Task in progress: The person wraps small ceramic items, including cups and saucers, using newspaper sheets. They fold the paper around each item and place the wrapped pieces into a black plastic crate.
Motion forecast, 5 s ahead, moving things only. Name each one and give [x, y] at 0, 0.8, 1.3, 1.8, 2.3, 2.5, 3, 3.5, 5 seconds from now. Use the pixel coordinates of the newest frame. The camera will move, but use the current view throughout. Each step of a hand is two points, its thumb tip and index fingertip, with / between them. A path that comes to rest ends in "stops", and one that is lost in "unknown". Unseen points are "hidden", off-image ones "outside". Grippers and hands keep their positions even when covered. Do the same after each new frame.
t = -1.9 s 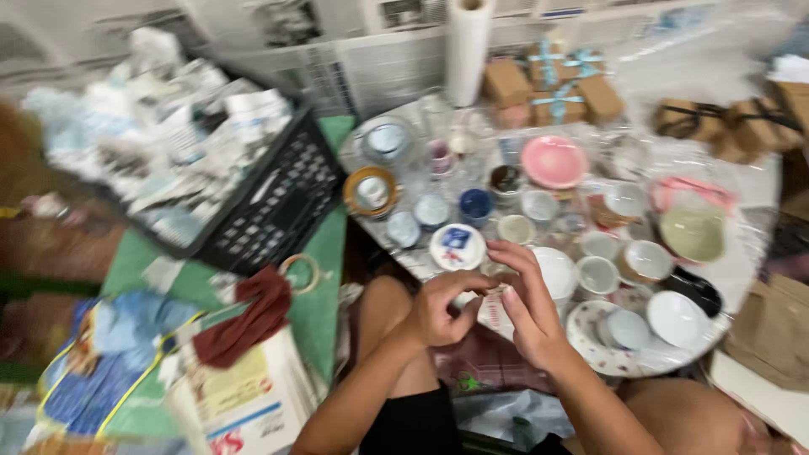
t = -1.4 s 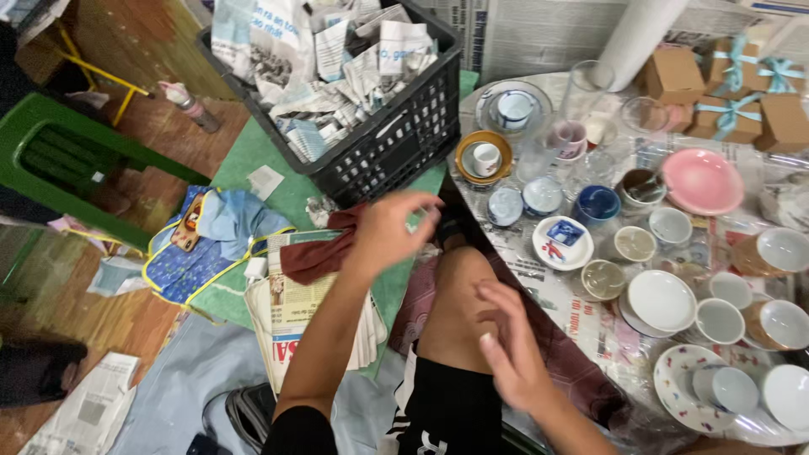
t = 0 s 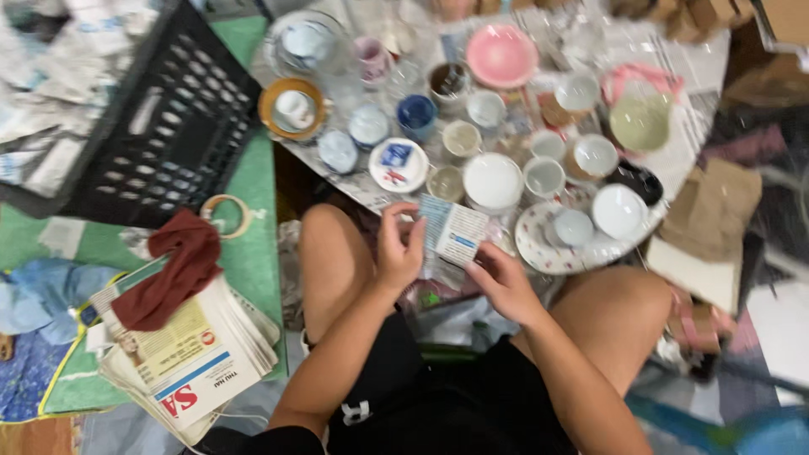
newspaper sheet with light blue panel: [451, 231] [476, 236] [472, 240] [495, 265] [459, 234] [461, 234] [469, 278] [374, 326] [348, 304]
left hand: [424, 224]/[414, 208] [441, 241]/[438, 240] [477, 289]/[466, 237] [474, 298]/[487, 250] [436, 239]/[440, 231] [428, 235]/[428, 225] [390, 220]/[393, 217] [296, 310]/[251, 293] [389, 315]/[383, 292]
right hand: [472, 262]/[466, 252] [491, 247]/[492, 240] [492, 249]/[489, 237] [494, 268]/[486, 253] [488, 270]/[488, 257] [507, 252]/[508, 241] [537, 237]/[550, 226] [430, 263]/[435, 257] [495, 222]/[483, 201]

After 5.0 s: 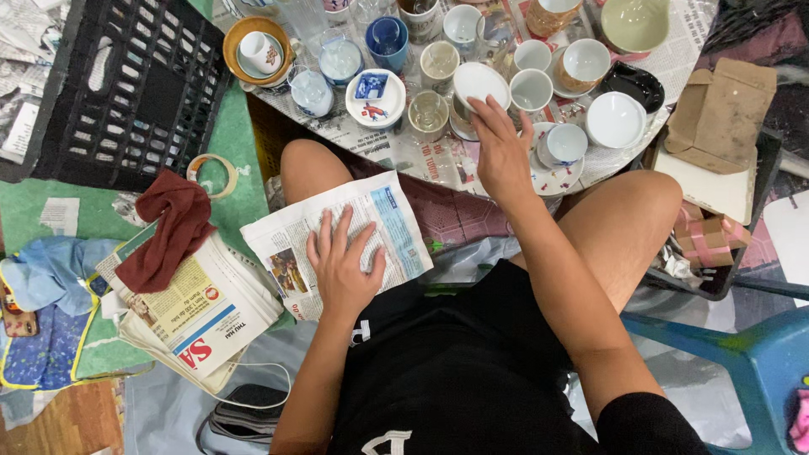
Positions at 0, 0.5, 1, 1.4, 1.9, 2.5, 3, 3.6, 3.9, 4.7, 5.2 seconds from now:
newspaper sheet with light blue panel: [339, 243] [335, 241] [329, 245] [338, 246] [370, 231] [371, 236] [339, 257] [344, 264] [348, 264] [355, 262] [344, 265]
small white saucer: [482, 88] [451, 112] [339, 238] [340, 244] [350, 236] [349, 239] hidden hidden hidden hidden hidden
left hand: [381, 250]/[374, 227] [385, 252]/[379, 239] [403, 304]/[399, 284] [265, 275]/[242, 262] [353, 281]/[345, 253] [352, 280]/[349, 256] [327, 262]/[315, 240] [331, 239]/[336, 220] [356, 253]/[338, 220] [358, 257]/[339, 219] [338, 263]/[333, 228]
right hand: [488, 142]/[472, 119] [458, 156]/[451, 148] [375, 270]/[354, 259] [373, 272]/[351, 269] [375, 269]/[355, 267] [386, 209]/[383, 205] [359, 292]/[338, 246] [361, 303]/[339, 248] [372, 289]/[348, 255] [385, 259]/[373, 252] [343, 243]/[342, 231]

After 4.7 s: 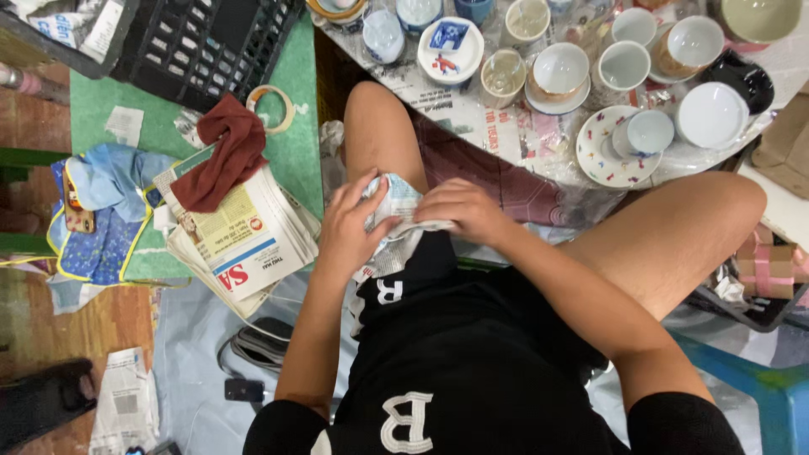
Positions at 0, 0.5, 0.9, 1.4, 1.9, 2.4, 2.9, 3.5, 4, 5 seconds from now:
newspaper sheet with light blue panel: [396, 225] [384, 227] [381, 223] [374, 223] [376, 223] [379, 223] [383, 217] [387, 210] [386, 206] [393, 202]
left hand: [399, 221]/[387, 180] [379, 223]/[381, 187] [380, 221]/[374, 183] [341, 220]/[344, 187] [359, 264]/[359, 228] [367, 252]/[360, 241] [379, 220]/[368, 225] [382, 228]/[381, 209] [387, 230]/[382, 215] [379, 236]/[381, 209]
right hand: [426, 228]/[416, 219] [387, 205]/[388, 192] [396, 241]/[376, 199] [397, 242]/[372, 211] [398, 241]/[373, 213] [399, 239]/[372, 211] [404, 270]/[397, 230] [396, 250]/[390, 222] [397, 232]/[395, 219] [414, 228]/[390, 224]

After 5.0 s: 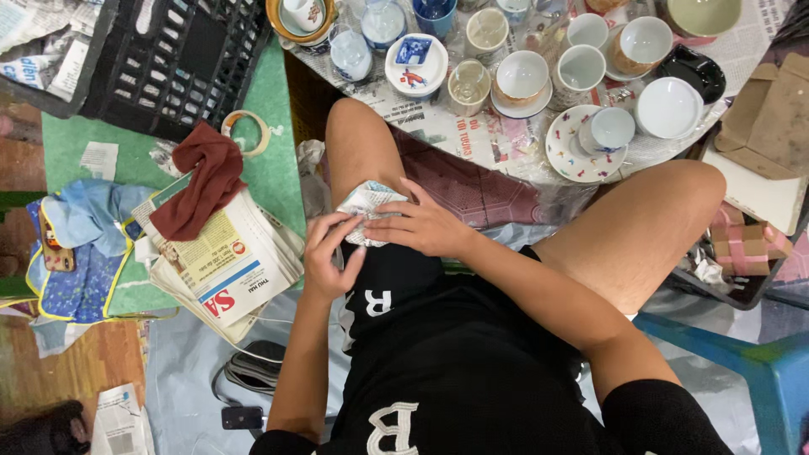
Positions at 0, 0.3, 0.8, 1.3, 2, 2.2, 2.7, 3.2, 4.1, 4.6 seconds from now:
newspaper sheet with light blue panel: [370, 211] [387, 211] [475, 153] [628, 11] outside outside outside stops
left hand: [360, 246]/[358, 220] [381, 225]/[380, 210] [479, 113]/[474, 109] [566, 28]/outside [578, 47]/outside [573, 43]/outside [569, 50]/[583, 0] [568, 46]/outside [397, 76]/[408, 57] outside
right hand: [394, 235]/[369, 234] [413, 227]/[394, 218] [517, 144]/[512, 124] outside outside outside outside outside [440, 12]/outside [278, 172]/[255, 123]

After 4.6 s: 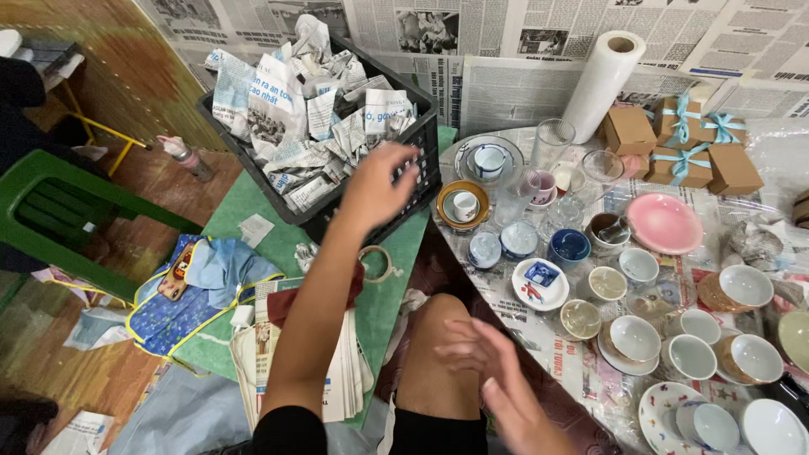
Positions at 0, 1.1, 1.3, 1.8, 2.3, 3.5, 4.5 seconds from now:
newspaper sheet with blue headline: hidden [315, 133] [364, 295] outside [520, 418] [564, 442] [473, 409]
left hand: [412, 167]/[413, 153] [297, 167]/[287, 161] [318, 308]/[317, 307] outside outside/[465, 366] outside/[553, 454] [476, 407]/[474, 372]
right hand: [490, 380]/[472, 319] [448, 376]/[444, 339] [431, 383]/[439, 340] [412, 453]/[397, 434] [517, 422]/[525, 409] [606, 434]/outside [529, 442]/[525, 438]

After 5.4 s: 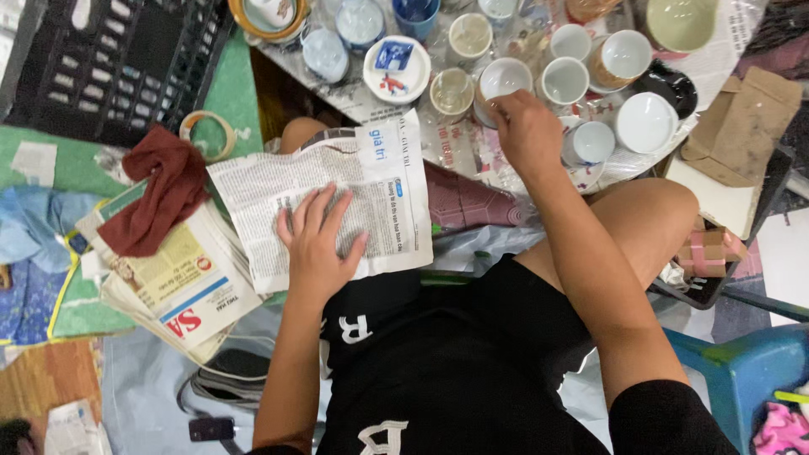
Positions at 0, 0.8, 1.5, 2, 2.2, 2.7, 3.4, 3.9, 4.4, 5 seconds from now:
newspaper sheet with blue headline: [326, 205] [319, 224] [354, 227] [368, 229] [369, 231] [371, 228] [326, 245] [336, 260] [346, 259] [327, 265]
brown cup with white interior: [504, 83] [344, 206] [340, 224] [345, 233] [348, 233] [348, 234] hidden hidden hidden hidden
left hand: [365, 237]/[349, 197] [375, 257]/[362, 228] [286, 255]/[278, 238] [340, 265]/[320, 236] [340, 264]/[320, 237] [342, 263]/[319, 236] [328, 263]/[307, 233] [329, 233]/[327, 188] [309, 235]/[321, 213] [321, 234]/[316, 213]
right hand: [494, 116]/[496, 108] [369, 238]/[357, 227] [369, 251]/[345, 246] [368, 247]/[353, 223] [394, 191]/[423, 138] [406, 197]/[409, 184] [343, 298]/[326, 241] [351, 292]/[331, 247] [390, 289]/[387, 226] [348, 305]/[330, 251]

